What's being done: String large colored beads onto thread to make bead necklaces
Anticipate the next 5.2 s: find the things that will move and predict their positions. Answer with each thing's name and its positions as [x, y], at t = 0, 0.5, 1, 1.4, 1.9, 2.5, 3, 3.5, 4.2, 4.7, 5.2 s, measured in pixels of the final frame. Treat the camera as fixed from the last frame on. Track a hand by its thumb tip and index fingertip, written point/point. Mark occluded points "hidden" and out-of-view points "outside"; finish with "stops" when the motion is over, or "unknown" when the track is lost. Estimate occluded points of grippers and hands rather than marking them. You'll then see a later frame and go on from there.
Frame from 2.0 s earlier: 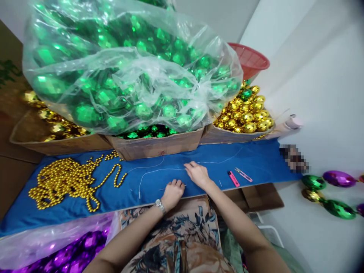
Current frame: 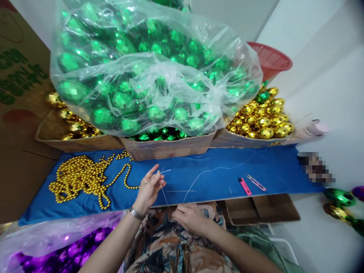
thin white thread: [188, 193] [199, 178] [197, 178] [196, 180] [197, 179] [197, 180] [203, 175] [211, 177] [196, 161] [208, 163] [211, 179]
strand of small gold beads: [82, 177] [82, 177] [82, 177] [81, 178] [81, 179] [80, 179] [80, 180] [81, 179] [78, 184] [84, 180] [75, 180]
left hand: [161, 173]/[159, 165] [168, 183]/[161, 165] [164, 184]/[163, 183] [168, 184]/[168, 185] [170, 190]/[169, 195] [168, 186]/[170, 188] [168, 180]/[169, 183] [163, 176]/[163, 168] [157, 186]/[158, 186] [103, 178]/[105, 178] outside
right hand: [175, 219]/[177, 219] [173, 186]/[167, 180] [172, 186]/[166, 185] [170, 187]/[164, 183] [171, 185]/[168, 185] [170, 185]/[168, 183] [178, 168]/[178, 171] [187, 165]/[184, 164] [184, 175]/[183, 174] [215, 164]/[210, 160] [211, 158]/[210, 155]

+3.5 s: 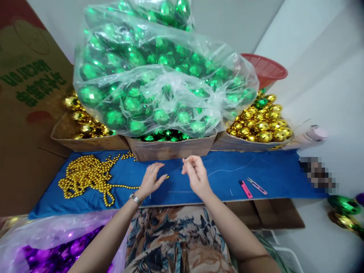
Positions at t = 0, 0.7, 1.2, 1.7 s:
thin white thread: [210, 174] [197, 161] [209, 163] [211, 177]
left hand: [166, 175]/[166, 167] [160, 184]/[160, 185] [110, 174]/[112, 174] outside/[18, 103]
right hand: [189, 162]/[186, 162] [186, 174]/[184, 174] [215, 164]/[211, 161] [211, 157]/[210, 155]

